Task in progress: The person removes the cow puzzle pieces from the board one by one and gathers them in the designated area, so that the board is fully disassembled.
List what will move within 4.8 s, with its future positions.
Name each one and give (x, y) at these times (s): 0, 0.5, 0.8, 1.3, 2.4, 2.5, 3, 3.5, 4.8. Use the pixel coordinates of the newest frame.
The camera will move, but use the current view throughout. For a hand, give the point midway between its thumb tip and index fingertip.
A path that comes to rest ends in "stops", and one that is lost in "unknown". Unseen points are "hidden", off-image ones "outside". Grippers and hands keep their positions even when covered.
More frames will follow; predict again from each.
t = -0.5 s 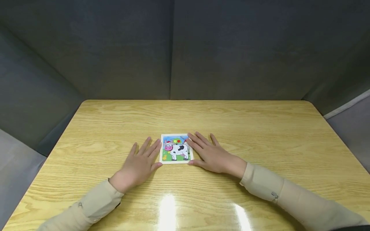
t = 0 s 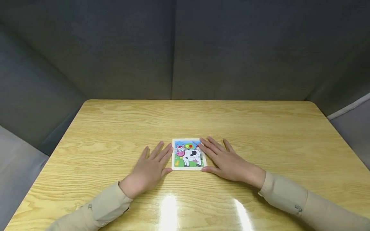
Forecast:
square cow puzzle board: (185, 153) (193, 158) (199, 161) stops
blue corner piece with red hat: (176, 144) (184, 148) (189, 151) (189, 152) (189, 152) (189, 152) (189, 152) (189, 152) (199, 147)
blue edge piece with yellow and red flowers: (185, 144) (193, 149) (198, 151) stops
blue corner piece with windmill: (194, 144) (202, 149) (207, 151) stops
puzzle piece with pink cow snout: (176, 153) (184, 157) (189, 160) stops
white puzzle piece with cow body: (185, 154) (193, 158) (198, 161) stops

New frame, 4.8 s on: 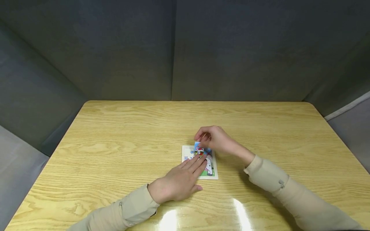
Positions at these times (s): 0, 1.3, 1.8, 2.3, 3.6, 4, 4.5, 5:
blue corner piece with red hat: (199, 147) (232, 146) stops
right hand: (203, 142) (235, 141) (235, 140) (219, 139) (200, 146) stops

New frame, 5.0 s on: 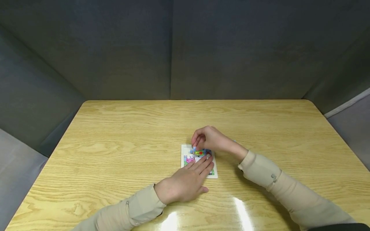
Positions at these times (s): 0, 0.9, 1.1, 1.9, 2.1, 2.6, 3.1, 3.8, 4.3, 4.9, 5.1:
blue edge piece with yellow and red flowers: (198, 151) (215, 148) (222, 147) (248, 145) (253, 145) (255, 143) stops
right hand: (200, 147) (216, 142) (223, 141) (248, 139) (252, 139) (254, 138) (255, 138) (228, 138) (212, 144) stops

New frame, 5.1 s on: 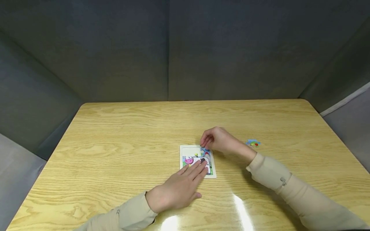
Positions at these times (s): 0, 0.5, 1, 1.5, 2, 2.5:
blue corner piece with windmill: (205, 152) (206, 152) (205, 151) (205, 151) (209, 148) (226, 146)
right hand: (209, 145) (209, 145) (209, 144) (208, 146) (212, 145) (229, 141)

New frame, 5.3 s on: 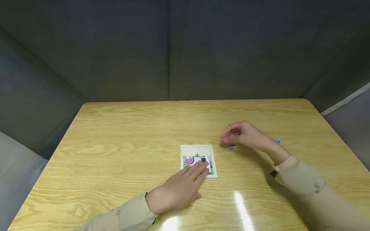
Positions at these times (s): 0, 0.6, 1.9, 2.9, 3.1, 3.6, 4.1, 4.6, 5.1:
puzzle piece with pink cow snout: (188, 160) (188, 160) (189, 160) (196, 156) (202, 155) (216, 154) (232, 154) (235, 156) (235, 159)
right hand: (227, 139) (195, 151) (193, 155) (200, 152) (205, 151) (218, 150) (233, 151) (237, 152) (236, 151)

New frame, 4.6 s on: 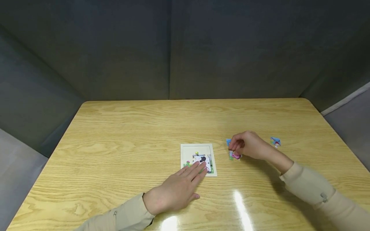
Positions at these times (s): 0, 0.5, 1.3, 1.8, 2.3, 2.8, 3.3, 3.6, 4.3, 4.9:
right hand: (237, 151) (236, 150) (213, 150) (201, 150) (201, 150) (201, 151) (201, 151) (201, 151) (201, 152) (204, 151)

